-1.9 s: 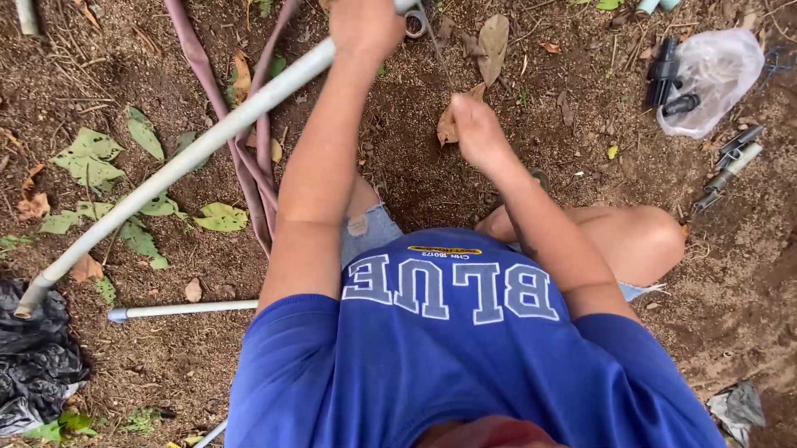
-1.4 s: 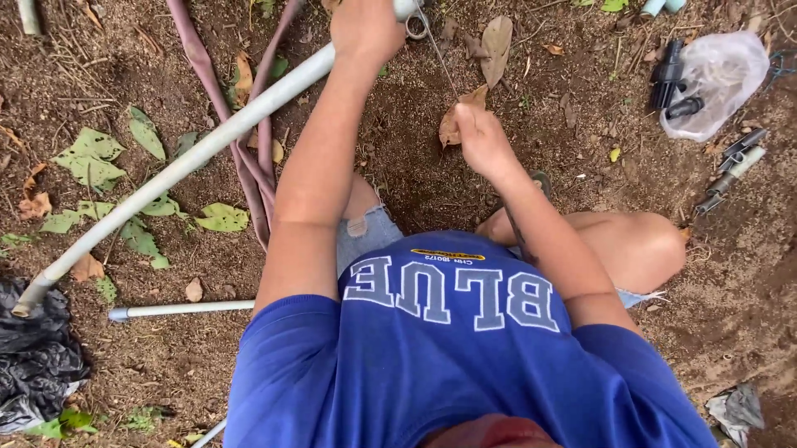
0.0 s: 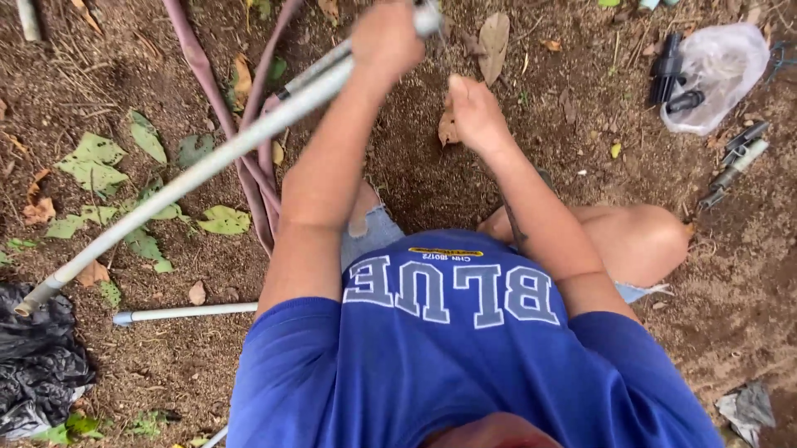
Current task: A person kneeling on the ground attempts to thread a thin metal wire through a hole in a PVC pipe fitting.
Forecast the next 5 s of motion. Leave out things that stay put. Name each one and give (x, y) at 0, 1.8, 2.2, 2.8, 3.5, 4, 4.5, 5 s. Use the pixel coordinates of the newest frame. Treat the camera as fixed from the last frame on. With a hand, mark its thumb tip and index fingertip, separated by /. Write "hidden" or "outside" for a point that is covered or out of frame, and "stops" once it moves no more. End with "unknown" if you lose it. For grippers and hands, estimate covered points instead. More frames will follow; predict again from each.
long grey PVC pipe with elbow fitting: (218, 159) hidden (203, 141) (213, 171) (193, 164) (188, 168) (207, 147) (206, 141)
thin metal wire or blade: (445, 45) (439, 41) (438, 48) (448, 44) (441, 69) (441, 64) stops
right hand: (453, 76)/(446, 108) (451, 77)/(448, 111) (460, 87)/(455, 118) (465, 74)/(448, 107) (460, 105)/(447, 133) (455, 97)/(450, 130) (459, 120)/(454, 123) (457, 114)/(457, 102)

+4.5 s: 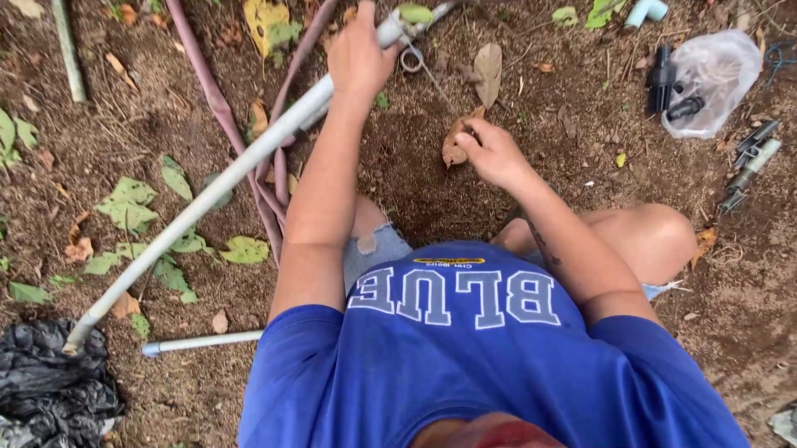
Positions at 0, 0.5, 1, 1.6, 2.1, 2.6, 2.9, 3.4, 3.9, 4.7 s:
long grey PVC pipe with elbow fitting: (230, 177) (229, 172) (233, 166) (238, 175) (236, 176) (238, 174) (238, 174) (242, 172) stops
left hand: (394, 46)/(378, 12) (403, 35)/(385, 35) (391, 47)/(382, 46) (396, 60)/(387, 58) (415, 51)/(392, 58) (409, 54)/(392, 57) (409, 57)/(393, 54) (409, 57)/(399, 57) (408, 62)/(399, 55) (411, 64)/(407, 58)
right hand: (458, 137)/(454, 141) (456, 131)/(455, 121) (462, 136)/(457, 157) (453, 124)/(449, 150) (451, 110)/(442, 134) (446, 104)/(438, 128) (452, 116)/(444, 142) (452, 114)/(446, 141) (445, 103)/(438, 130) (448, 103)/(441, 130)

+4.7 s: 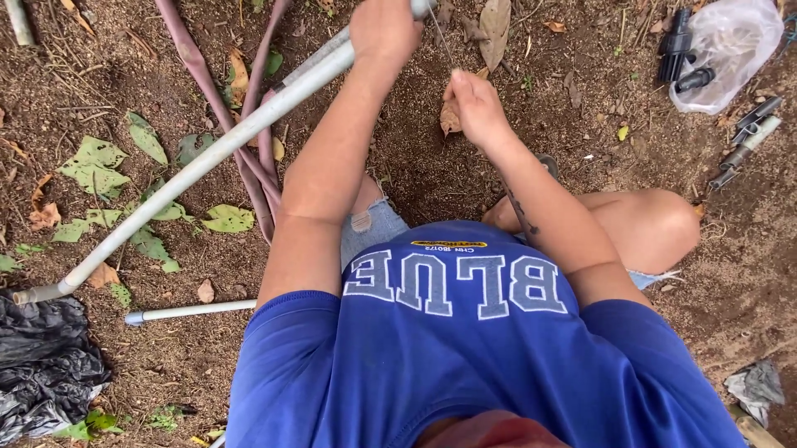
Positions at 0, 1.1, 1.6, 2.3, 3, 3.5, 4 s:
thin metal wire or blade: (442, 37) (437, 54) (438, 54) (436, 44) (440, 47) (437, 43) (436, 38)
left hand: (413, 21)/(409, 13) (398, 8)/(393, 7) (402, 12)/(402, 3) (405, 17)/(407, 4) stops
right hand: (456, 72)/(445, 102) (457, 100)/(450, 126) (463, 111)/(456, 137) (454, 84)/(446, 114) (458, 89)/(453, 120) (458, 89)/(450, 118) (452, 80)/(447, 113)

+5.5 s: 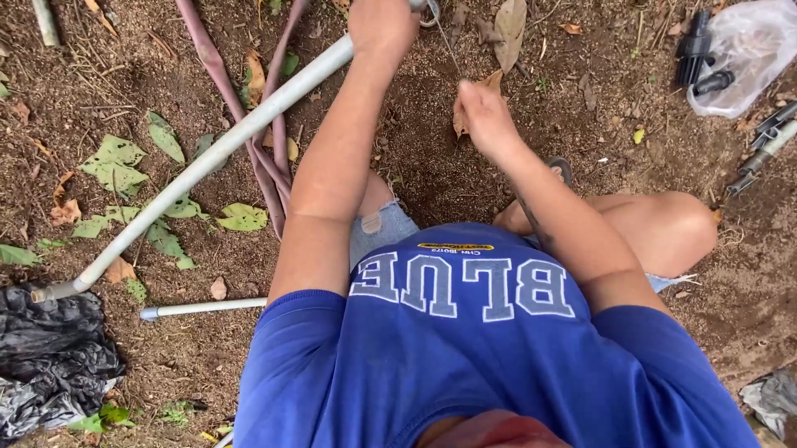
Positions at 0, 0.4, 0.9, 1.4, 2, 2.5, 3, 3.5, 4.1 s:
long grey PVC pipe with elbow fitting: (237, 137) (244, 139) (238, 138) (244, 140) (235, 145) (214, 157) stops
thin metal wire or blade: (448, 45) (447, 28) (442, 32) (447, 33) (445, 49) (442, 60) (447, 64) (446, 61) (449, 53)
left hand: (412, 14)/(407, 12) (419, 18)/(415, 13) (416, 11)/(408, 6) (416, 20)/(418, 6) (411, 14)/(413, 8) (403, 20)/(396, 1) (407, 20)/(396, 0) (404, 21)/(398, 3) (408, 10)/outside
right hand: (465, 84)/(458, 117) (462, 66)/(451, 99) (458, 71)/(449, 101) (460, 70)/(450, 104) (462, 86)/(454, 116) (461, 100)/(448, 127) (467, 106)/(454, 134) (468, 95)/(453, 128) (472, 95)/(457, 120)

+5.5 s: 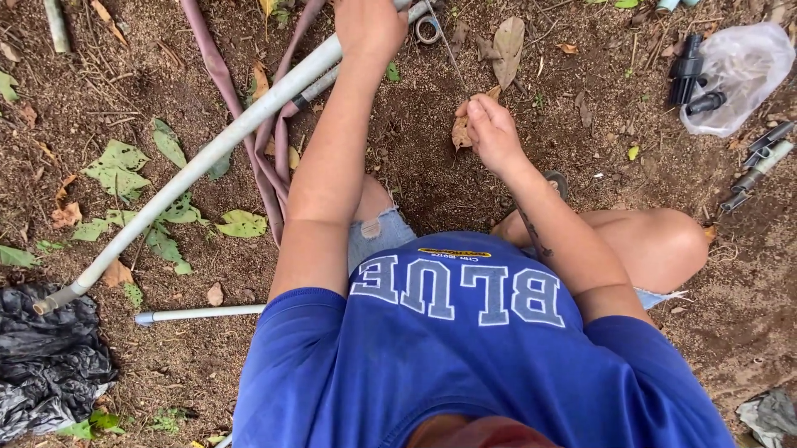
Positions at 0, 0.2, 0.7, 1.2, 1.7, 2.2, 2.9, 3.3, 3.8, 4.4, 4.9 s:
long grey PVC pipe with elbow fitting: (232, 136) (234, 136) (234, 137) (234, 136) (232, 144) (239, 139) (250, 140) (249, 139) (241, 137) stops
thin metal wire or blade: (450, 52) (445, 55) (442, 45) (441, 47) (446, 71) (449, 72) (449, 44) (448, 45) (447, 69) (450, 74) (449, 77)
left hand: (400, 10)/outside (400, 14)/(393, 4) (405, 19)/(394, 7) (411, 16)/(398, 10) (400, 19)/(402, 9) (403, 24)/(406, 14) (417, 29)/(420, 21) (417, 32)/(418, 22) (401, 21)/(399, 16) (401, 28)/(403, 13) (401, 28)/(403, 18)
right hand: (471, 100)/(458, 116) (463, 94)/(450, 111) (460, 76)/(446, 95) (454, 78)/(439, 97) (465, 115)/(454, 132) (463, 105)/(453, 128) (462, 78)/(449, 105) (460, 78)/(448, 104) (463, 106)/(453, 129) (470, 116)/(465, 144) (471, 113)/(469, 146)

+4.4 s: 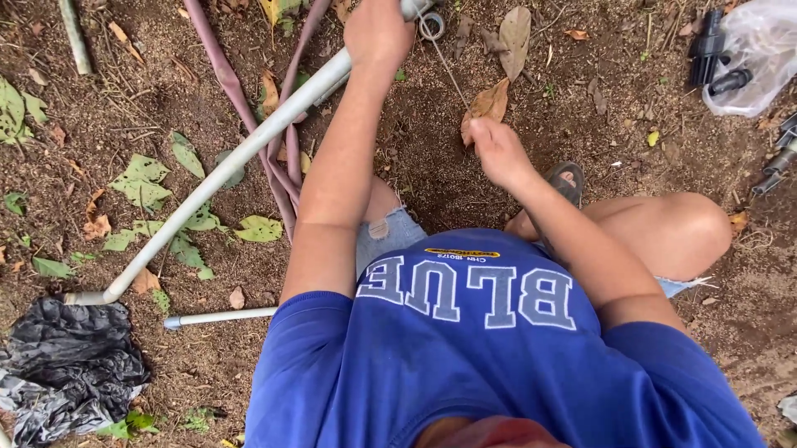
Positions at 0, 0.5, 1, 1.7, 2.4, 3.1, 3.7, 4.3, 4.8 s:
long grey PVC pipe with elbow fitting: (252, 144) (250, 150) (238, 172) (226, 171) (232, 175) (231, 163) (244, 173) (232, 170) (229, 170)
thin metal wire or blade: (450, 72) (449, 75) (448, 85) (446, 68) (431, 29) (448, 63) (435, 23) (441, 62) (444, 73)
left hand: (399, 30)/(401, 15) (400, 30)/(401, 20) (401, 40)/(403, 24) (407, 31)/(400, 17) (412, 35)/(407, 19) (399, 29)/(396, 12) (425, 47)/(418, 28) (409, 35)/(400, 18) (407, 38)/(399, 19)
right hand: (472, 114)/(469, 142) (473, 111)/(473, 143) (474, 123)/(468, 152) (468, 104)/(455, 131) (460, 80)/(449, 112) (467, 96)/(457, 125) (456, 71)/(446, 104) (463, 103)/(454, 133) (464, 108)/(455, 137)

